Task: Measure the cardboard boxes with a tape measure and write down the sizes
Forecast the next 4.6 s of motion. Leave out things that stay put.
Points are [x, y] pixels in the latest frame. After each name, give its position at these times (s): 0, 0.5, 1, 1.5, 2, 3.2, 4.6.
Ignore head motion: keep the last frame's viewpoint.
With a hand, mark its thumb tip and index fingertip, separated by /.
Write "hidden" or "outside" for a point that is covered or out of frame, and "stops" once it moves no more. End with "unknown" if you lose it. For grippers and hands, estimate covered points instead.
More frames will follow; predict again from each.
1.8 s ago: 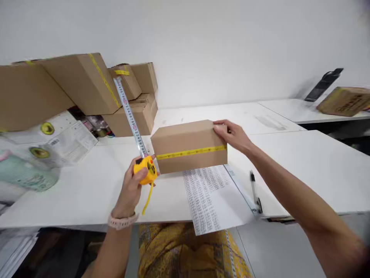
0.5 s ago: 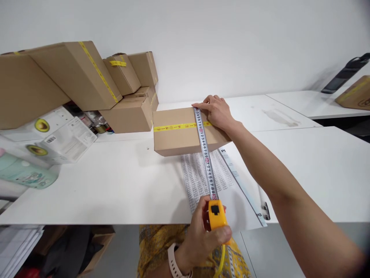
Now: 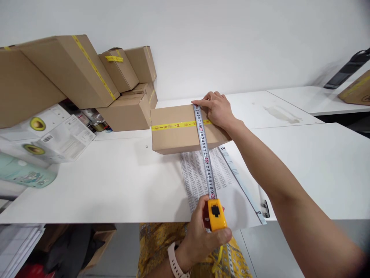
cardboard box with yellow tape stripe: [188, 129] [189, 150] stops
yellow tape measure: [216, 215] [211, 227] [218, 255] [218, 262] [193, 226] [166, 140] [166, 140]
clear pen with black cap: [265, 206] [265, 206] [265, 206] [265, 206] [265, 206] [260, 184] [243, 172]
left hand: [232, 234]/[217, 205] [223, 250]/[207, 207] outside/[220, 229] outside/[211, 223] [205, 246]/[190, 205] [228, 243]/[237, 204] [234, 234]/[237, 204]
right hand: [202, 104]/[193, 103] [202, 135]/[205, 124] [280, 134]/[242, 131] [271, 220]/[238, 221] [253, 199]/[247, 207] [244, 177]/[237, 183] [231, 179]/[243, 189]

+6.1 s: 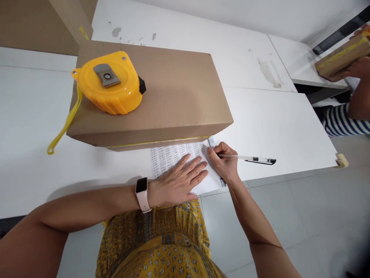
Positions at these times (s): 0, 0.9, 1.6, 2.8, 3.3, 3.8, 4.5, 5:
yellow tape measure: [110, 83] [110, 83] [110, 83] [110, 83] [110, 83] [114, 77] [122, 68] [127, 66]
clear pen with black cap: [245, 158] [246, 158] [247, 157] [251, 158] [245, 152] [220, 146] [226, 147] [251, 161]
right hand: [209, 148]/[217, 157] [210, 148]/[218, 156] [210, 148]/[219, 156] [214, 145]/[222, 154] [230, 135]/[228, 133] [234, 140]/[223, 127] [221, 135]/[227, 127] [250, 156]/[251, 142]

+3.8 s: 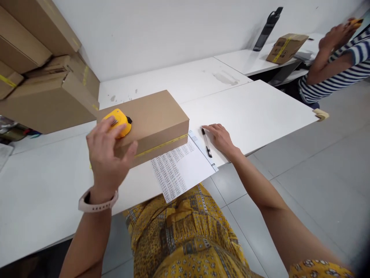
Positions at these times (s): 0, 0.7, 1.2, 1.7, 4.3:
yellow tape measure: [117, 124] [121, 117] [124, 115] stops
clear pen with black cap: [206, 143] [210, 142] [225, 142] [222, 139] [230, 133]
left hand: [138, 142]/[126, 126] [127, 130]/[116, 111] [127, 127]/[119, 108] [131, 124]/[121, 105] [134, 127]/[125, 105]
right hand: [214, 134]/[202, 128] [201, 134]/[205, 127] [221, 139]/[219, 129] [202, 132]/[197, 142] [201, 133]/[206, 137]

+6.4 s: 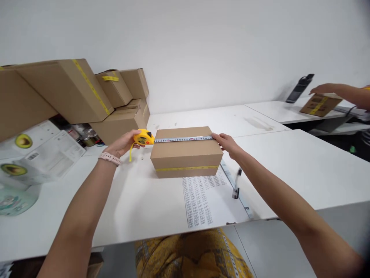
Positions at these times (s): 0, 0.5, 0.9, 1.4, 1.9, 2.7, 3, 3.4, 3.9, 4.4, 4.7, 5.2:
cardboard box with yellow tape stripe: [186, 152] [186, 152] [186, 152] [186, 152] [186, 152] [184, 141] [184, 141] [185, 142] [184, 143] [183, 143] [182, 152] [187, 151]
yellow tape measure: [144, 139] [143, 139] [185, 198] [193, 190] [169, 194] [145, 162] [192, 196] [207, 205] [210, 207] [206, 213] [211, 228] [212, 233]
left hand: [144, 132]/[148, 135] [142, 132]/[146, 135] [189, 202]/[192, 184] [194, 182]/[201, 180] [174, 197]/[171, 174] [153, 164]/[149, 149] [200, 206]/[194, 180] [214, 211]/[207, 190] [220, 220]/[206, 191] [219, 228]/[202, 195] [220, 249]/[208, 207] [222, 254]/[210, 209]
right hand: [210, 134]/[215, 141] [211, 135]/[217, 143] [196, 118]/[197, 124] [185, 126]/[194, 130] [206, 106]/[201, 115] [204, 113]/[203, 120] [202, 117]/[196, 118] [201, 120]/[190, 113] [196, 124]/[187, 118] [197, 122]/[193, 117] [197, 135]/[200, 125] [209, 161]/[211, 149]

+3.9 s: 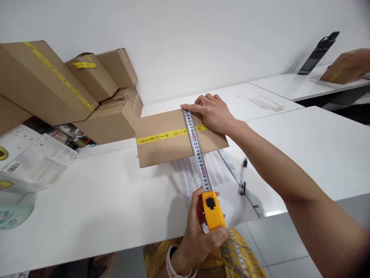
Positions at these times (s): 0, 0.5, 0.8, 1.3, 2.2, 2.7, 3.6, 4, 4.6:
cardboard box with yellow tape stripe: [180, 137] [179, 137] [179, 148] [185, 146] [188, 138] stops
yellow tape measure: [213, 212] [210, 216] [216, 230] [218, 235] [221, 255] [164, 156] [168, 136] stops
clear pen with black cap: [243, 176] [243, 176] [243, 176] [243, 176] [243, 176] [243, 177] [248, 198] [242, 185] [245, 187]
left hand: [226, 232]/[208, 192] [225, 237]/[204, 195] [227, 255]/[211, 207] [229, 260]/[214, 210] outside/[201, 209] [176, 174]/[159, 145] [224, 229]/[223, 206] [222, 224]/[223, 207] [223, 223]/[223, 208]
right hand: [191, 113]/[181, 107] [193, 111]/[188, 104] [194, 128]/[197, 114] [210, 156]/[212, 142] [249, 204]/[242, 192] [237, 167]/[243, 163] [244, 181]/[224, 182] [215, 183]/[215, 185] [214, 188]/[221, 192]

